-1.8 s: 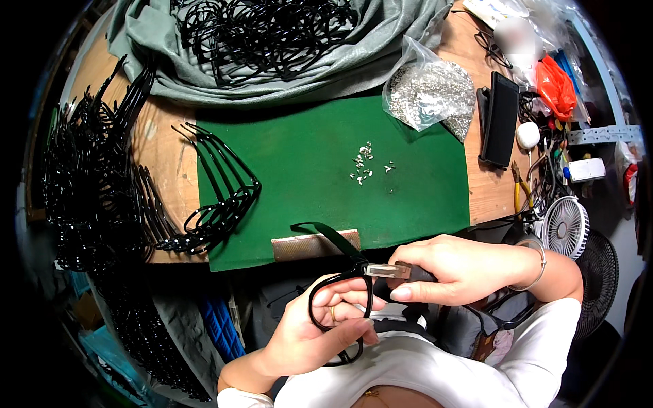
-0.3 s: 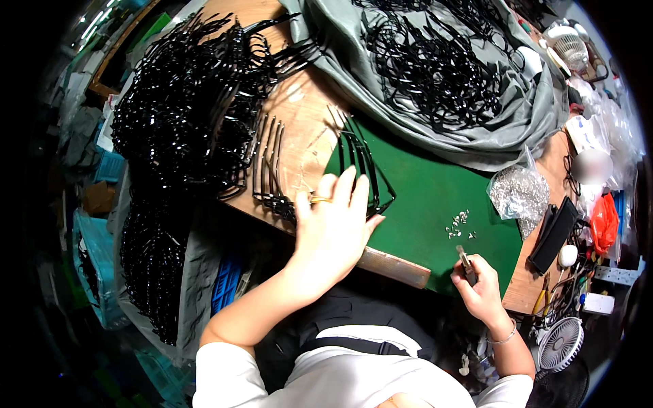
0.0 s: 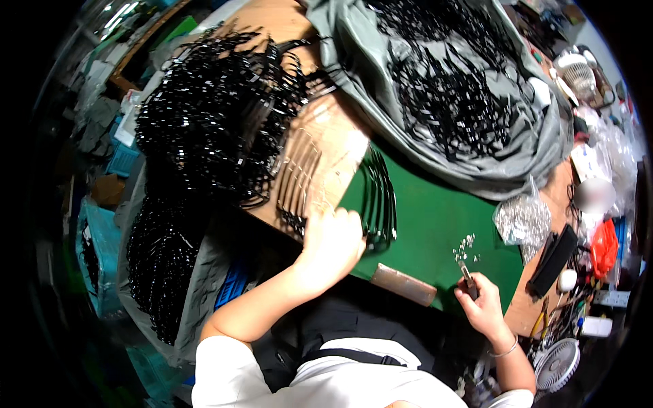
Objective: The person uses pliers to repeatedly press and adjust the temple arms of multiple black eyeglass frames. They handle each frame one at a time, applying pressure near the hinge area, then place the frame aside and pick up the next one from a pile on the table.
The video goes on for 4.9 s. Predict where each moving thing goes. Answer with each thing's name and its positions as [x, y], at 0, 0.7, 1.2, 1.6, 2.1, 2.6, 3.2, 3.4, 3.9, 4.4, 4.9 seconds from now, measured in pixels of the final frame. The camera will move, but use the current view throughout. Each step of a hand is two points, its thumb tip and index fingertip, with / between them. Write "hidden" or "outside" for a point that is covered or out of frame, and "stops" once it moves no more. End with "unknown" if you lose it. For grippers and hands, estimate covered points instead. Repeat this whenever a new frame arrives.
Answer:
flat-jaw pliers with dark handles: [470, 284] [481, 273] [474, 297] [472, 310] [448, 295] [476, 265] [475, 265] [499, 287] [491, 275] [485, 304] [456, 319]
nested stack of black eyeglass frames: [337, 209] [199, 68] hidden hidden hidden hidden hidden hidden hidden hidden hidden
black eyeglass frame: hidden hidden hidden [498, 155] [416, 229] [411, 232] [443, 236] [449, 238] [456, 235] [460, 229] [460, 242]
left hand: [361, 241]/[348, 222] [225, 101]/[229, 89] [452, 150]/[459, 140] [502, 140]/[490, 146] [421, 295]/[392, 238] [421, 297]/[395, 232] [440, 305]/[435, 227] [450, 301]/[448, 236] [458, 299]/[456, 238] [451, 307]/[444, 226] [446, 311]/[441, 234]
right hand: [458, 293]/[464, 286] [466, 280]/[469, 279] [461, 299]/[466, 297] [460, 307]/[468, 300] [461, 299]/[465, 271] [475, 273]/[479, 265] [475, 272]/[482, 266] [475, 286]/[479, 286] [472, 285]/[466, 287] [469, 319]/[463, 310] [446, 327]/[451, 327]

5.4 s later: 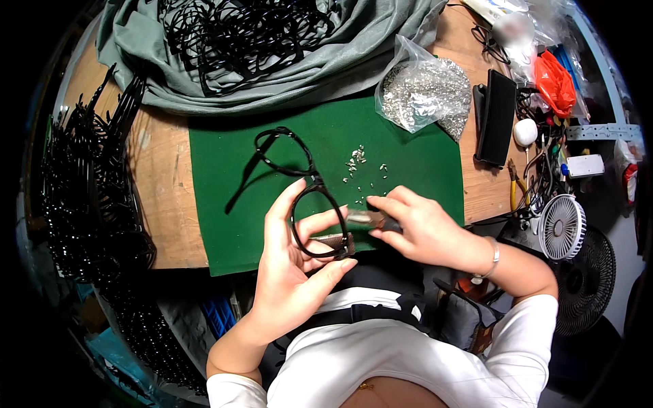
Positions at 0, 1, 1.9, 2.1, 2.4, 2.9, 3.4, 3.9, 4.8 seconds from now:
flat-jaw pliers with dark handles: [383, 221] [379, 219] [369, 205] [371, 208] [392, 231] [373, 267] [387, 247] [387, 209] [389, 193]
black eyeglass frame: [312, 180] [326, 266] [322, 312] [322, 315] [304, 320] [316, 319] [326, 317] [209, 229] [212, 245]
left hand: [348, 264]/[295, 187] [352, 276]/[328, 236] [349, 305]/[334, 247] [348, 308]/[332, 250] [331, 316]/[324, 263] [332, 317]/[336, 273] [343, 312]/[344, 264] [234, 234]/[231, 210] [282, 264]/[244, 184]
right hand: [379, 235]/[378, 209] [353, 234]/[359, 228] [342, 240]/[346, 244] [343, 247]/[349, 247] [373, 266]/[371, 261] [369, 290]/[386, 279] [381, 272]/[385, 270] [379, 228]/[381, 218] [394, 201]/[391, 187]

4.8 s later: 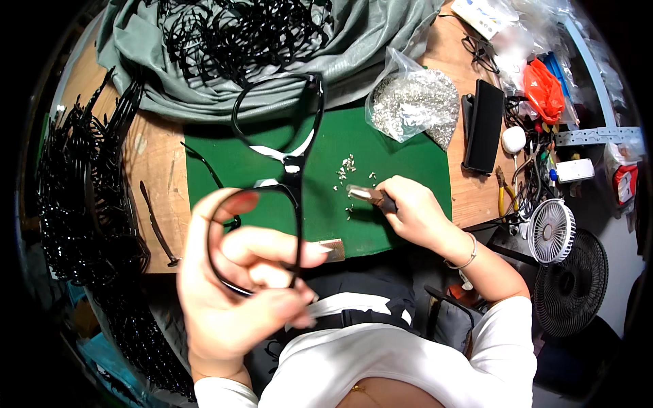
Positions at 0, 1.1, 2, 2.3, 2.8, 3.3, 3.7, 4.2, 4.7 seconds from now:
flat-jaw pliers with dark handles: [381, 199] [401, 200] [387, 261] [390, 251] [389, 222] [355, 203] [389, 213] [389, 206] [373, 204]
black eyeglass frame: [288, 173] [333, 166] [322, 181] [323, 180] [309, 241] [309, 317] [337, 266] [343, 268] [342, 300]
left hand: [279, 261]/[243, 185] [374, 245]/[317, 177] [361, 273]/[292, 186] [354, 267]/[298, 186] [327, 303]/[281, 239] [307, 323]/[314, 342] [352, 280]/[336, 240] [361, 278]/[346, 235] [353, 299]/[347, 248]
right hand: [386, 206]/[383, 193] [375, 234]/[373, 232] [374, 284]/[391, 267] [381, 276]/[400, 277] [383, 239]/[387, 228] [366, 214]/[364, 201] [359, 234]/[369, 230] [357, 226]/[358, 231] [354, 235]/[354, 244]

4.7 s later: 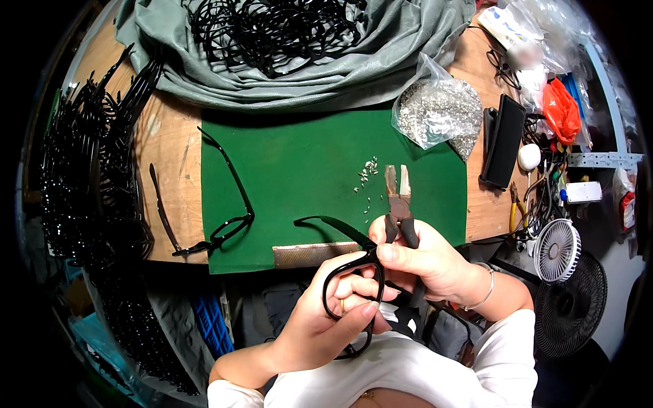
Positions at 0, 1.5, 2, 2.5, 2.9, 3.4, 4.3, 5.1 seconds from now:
flat-jaw pliers with dark handles: [399, 212] [394, 278] [401, 248] [387, 221] [392, 217] [374, 249] [369, 199] [423, 217]
black eyeglass frame: [357, 308] [336, 325] [341, 324] [222, 217] hidden hidden [222, 236] [222, 236]
black eyeglass frame: hidden hidden hidden hidden hidden [404, 41] [328, 182] [359, 175]
left hand: [369, 308]/[366, 255] [347, 329]/[358, 286] [354, 323]/[360, 272] [239, 219]/[236, 190] [287, 59]/[281, 43] [287, 40]/[333, 71] [382, 271]/[296, 191] [401, 267]/[332, 184]
right hand: [378, 243]/[375, 252] [386, 302]/[389, 283] [397, 274]/[398, 258] [379, 238]/[386, 228] [384, 236]/[390, 227] [390, 248]/[375, 221] [380, 205]/[382, 196] [396, 251]/[393, 249]

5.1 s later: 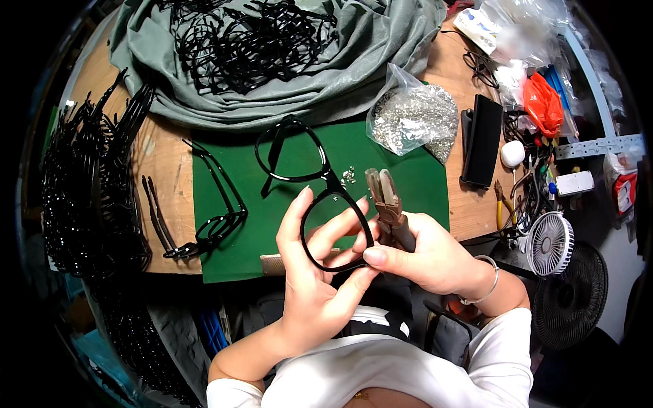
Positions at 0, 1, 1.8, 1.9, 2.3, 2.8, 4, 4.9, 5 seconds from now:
flat-jaw pliers with dark handles: [392, 216] [401, 278] [382, 274] [395, 257] [387, 221] [367, 212] [394, 258] [376, 275] [375, 276]
black eyeglass frame: [329, 182] [324, 193] [322, 193] [319, 193] [306, 281] [322, 292] [323, 318] [322, 324] [321, 324]
left hand: [375, 265]/[305, 191] [355, 288]/[296, 200] [350, 283]/[297, 198] [349, 284]/[298, 198] [339, 332]/[298, 284] [334, 291]/[330, 281] [333, 320]/[333, 269] [335, 322]/[338, 279] [334, 324]/[337, 283]
right hand: [366, 249]/[366, 249] [390, 298]/[382, 285] [370, 293]/[380, 272] [384, 284]/[375, 254] [389, 233]/[387, 219] [371, 223]/[373, 211] [379, 282]/[379, 280] [372, 301]/[383, 287] [372, 302]/[382, 289]

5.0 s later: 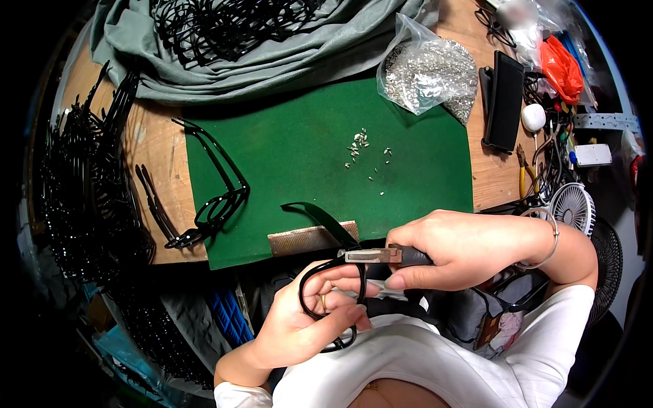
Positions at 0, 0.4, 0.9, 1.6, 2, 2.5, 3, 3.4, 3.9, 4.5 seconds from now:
flat-jaw pliers with dark handles: [397, 255] [399, 255] [398, 247] [391, 195] [394, 196] [403, 216] [408, 189] [383, 187] [447, 208] [421, 200]
black eyeglass frame: [338, 310] [339, 311] [342, 315] [275, 244] [205, 214] [208, 221] [212, 228] stops
black eyeglass frame: hidden hidden hidden hidden hidden hidden [308, 161] [293, 178] [338, 159] [330, 154]
left hand: [352, 312]/[354, 265] [353, 312]/[358, 265] [359, 307]/[360, 254] [302, 245]/[292, 209] [236, 206]/[213, 166] outside [334, 289]/[265, 190] [349, 276]/[241, 184] [396, 237]/[327, 176] [391, 257]/[300, 169]
right hand: [394, 287]/[405, 269] [396, 285]/[408, 277] [387, 273]/[409, 249] [385, 214]/[387, 195] [387, 211]/[393, 196] [405, 227]/[401, 208] [409, 202]/[408, 164] [392, 196]/[394, 183] [407, 223]/[408, 216] [397, 238]/[382, 235]

